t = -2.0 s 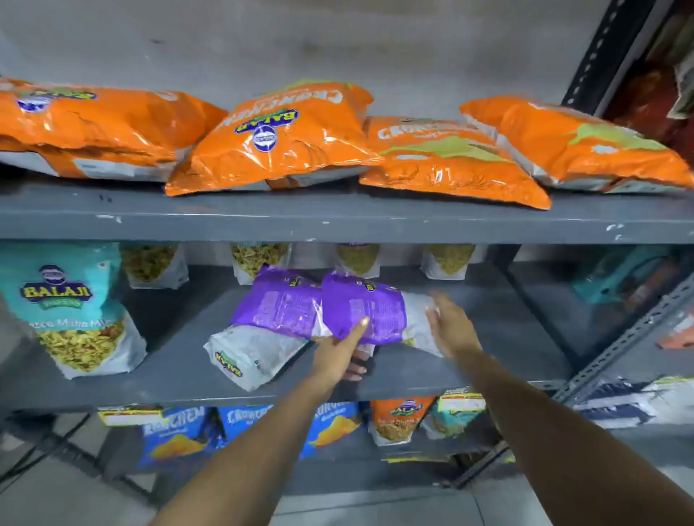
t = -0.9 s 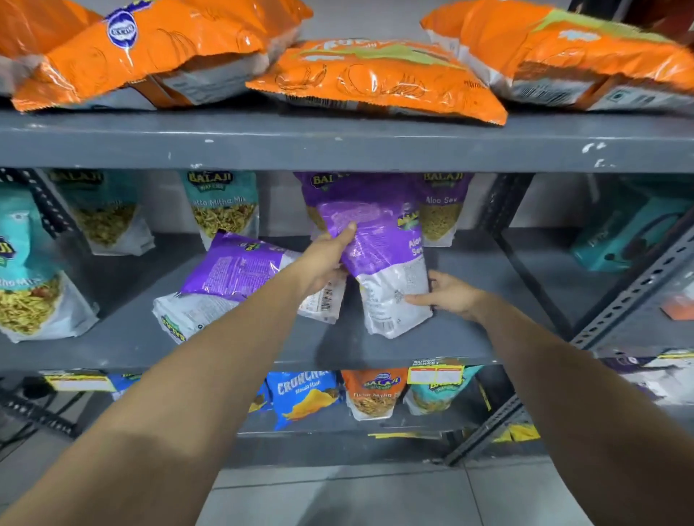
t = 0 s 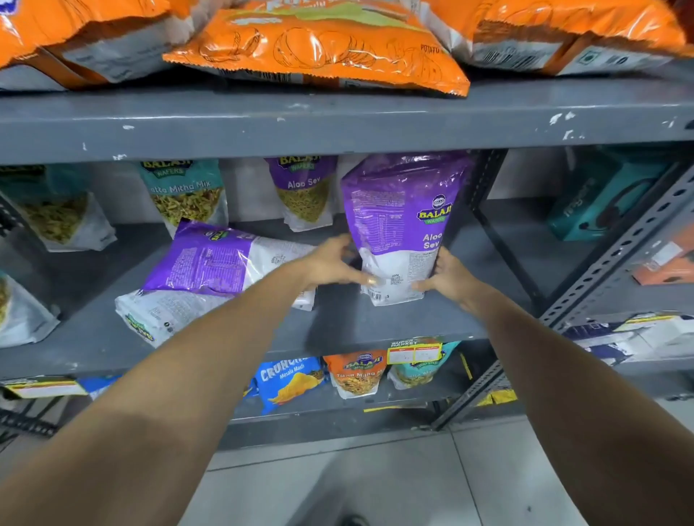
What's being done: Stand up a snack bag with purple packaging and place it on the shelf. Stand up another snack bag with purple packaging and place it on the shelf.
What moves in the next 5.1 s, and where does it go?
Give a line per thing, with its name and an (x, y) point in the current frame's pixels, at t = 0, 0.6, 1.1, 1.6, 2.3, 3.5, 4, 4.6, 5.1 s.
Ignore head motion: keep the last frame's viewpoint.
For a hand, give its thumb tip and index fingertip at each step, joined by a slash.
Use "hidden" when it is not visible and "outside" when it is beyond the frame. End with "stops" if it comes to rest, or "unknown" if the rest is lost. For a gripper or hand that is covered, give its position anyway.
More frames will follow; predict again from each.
purple Aloo Sev snack bag: (401, 228) (415, 226) (412, 225) (414, 223) (445, 222) (457, 215) stops
purple Aloo Sev snack bag: (230, 264) (230, 264) (230, 264) (230, 264) (230, 264) (244, 273) (278, 228) (304, 222) (305, 220)
left hand: (375, 284)/(374, 253) (376, 264)/(364, 268) (423, 283)/(389, 263) (386, 264)/(382, 251) (399, 258)/(399, 253) (252, 278)/(247, 312) (275, 261)/(266, 256) (275, 257)/(265, 272) (320, 277)/(293, 262)
right hand: (412, 291)/(417, 255) (436, 292)/(433, 269) (436, 280)/(427, 270) (425, 276)/(448, 233) (437, 278)/(447, 251) (285, 264)/(294, 265) (309, 270)/(308, 256) (330, 289)/(326, 257) (334, 273)/(325, 263)

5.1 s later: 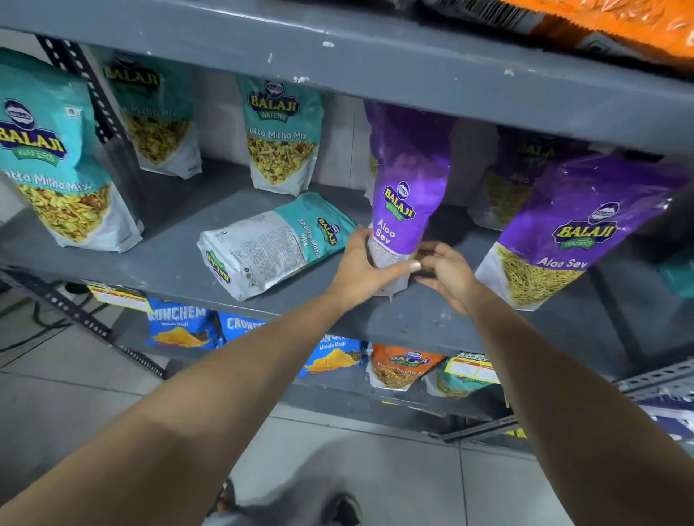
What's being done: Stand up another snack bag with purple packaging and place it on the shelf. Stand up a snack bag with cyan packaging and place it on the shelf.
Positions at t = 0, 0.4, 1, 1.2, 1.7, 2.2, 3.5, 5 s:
cyan Khatta Mitha snack bag: (278, 244) (278, 244) (278, 244) (278, 244) (257, 231) (232, 215) (238, 182) (224, 172)
left hand: (410, 264)/(381, 241) (381, 254)/(366, 228) (375, 238)/(376, 228) (372, 238)/(378, 232) (294, 261)/(285, 215) (250, 219)/(239, 228) (271, 256)/(251, 216) (203, 138)/(199, 137)
right hand: (417, 263)/(411, 250) (417, 258)/(420, 224) (400, 261)/(419, 240) (403, 264)/(419, 243) (360, 285)/(354, 277) (266, 251)/(271, 244) (302, 266)/(301, 226) (267, 245)/(286, 216)

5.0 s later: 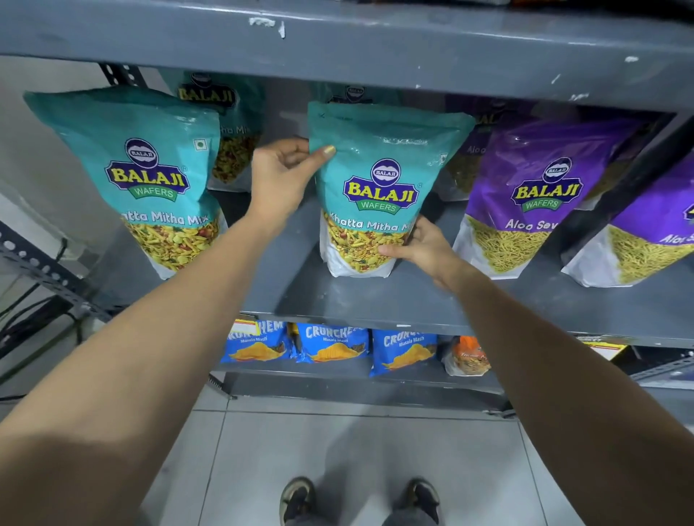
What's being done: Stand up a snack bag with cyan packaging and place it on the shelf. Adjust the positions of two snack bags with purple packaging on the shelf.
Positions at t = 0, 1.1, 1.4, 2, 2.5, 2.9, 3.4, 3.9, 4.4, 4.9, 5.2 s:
purple Aloo Sev snack bag: (534, 200) (534, 200) (534, 200) (528, 198) (557, 213) (576, 218) (571, 216) (551, 216) stops
cyan Khatta Mitha snack bag: (376, 190) (359, 195) (350, 202) stops
left hand: (330, 155)/(327, 155) (331, 280)/(310, 237) (350, 290)/(334, 296) (502, 270)/(464, 230) (521, 280)/(486, 247) (512, 176)/(503, 170) (512, 179)/(500, 172) (492, 295)/(468, 258) (490, 294)/(474, 296) (625, 312)/(588, 265) (644, 281)/(576, 250)
right hand: (378, 254)/(389, 222) (356, 284)/(375, 241) (438, 293)/(444, 268) (514, 266)/(545, 224) (525, 281)/(538, 248) (608, 208)/(610, 195) (603, 209)/(592, 194) (526, 292)/(535, 264) (557, 302)/(564, 274) (641, 295)/(677, 261) (635, 285)/(659, 248)

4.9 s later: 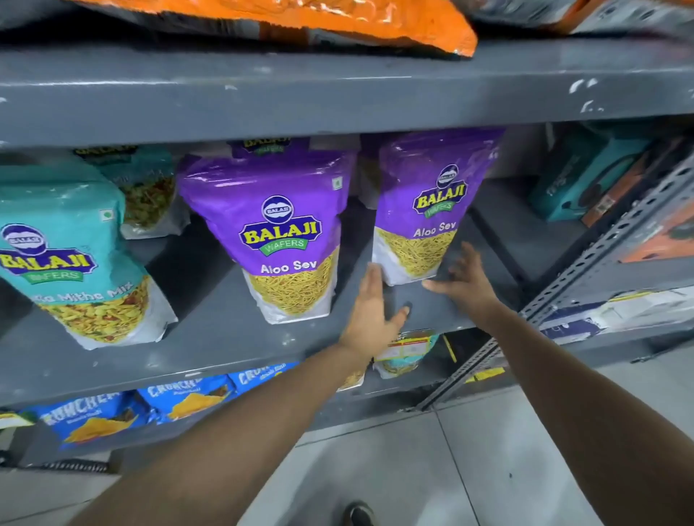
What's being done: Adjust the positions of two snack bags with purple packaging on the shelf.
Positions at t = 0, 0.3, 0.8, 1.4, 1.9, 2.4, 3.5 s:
purple Aloo Sev snack bag: (430, 206) (428, 202) (451, 221) (453, 223) (459, 220) (463, 222) (454, 222)
left hand: (408, 307)/(377, 267) (423, 273)/(378, 251) (429, 293)/(400, 266) (405, 239)/(404, 231) (423, 194)/(425, 183) (424, 180)/(432, 177) (430, 297)/(391, 259)
right hand: (425, 287)/(456, 246) (418, 278)/(440, 237) (452, 301)/(460, 267) (479, 243)/(484, 238) (516, 194)/(519, 193) (520, 195)/(519, 190) (447, 296)/(462, 261)

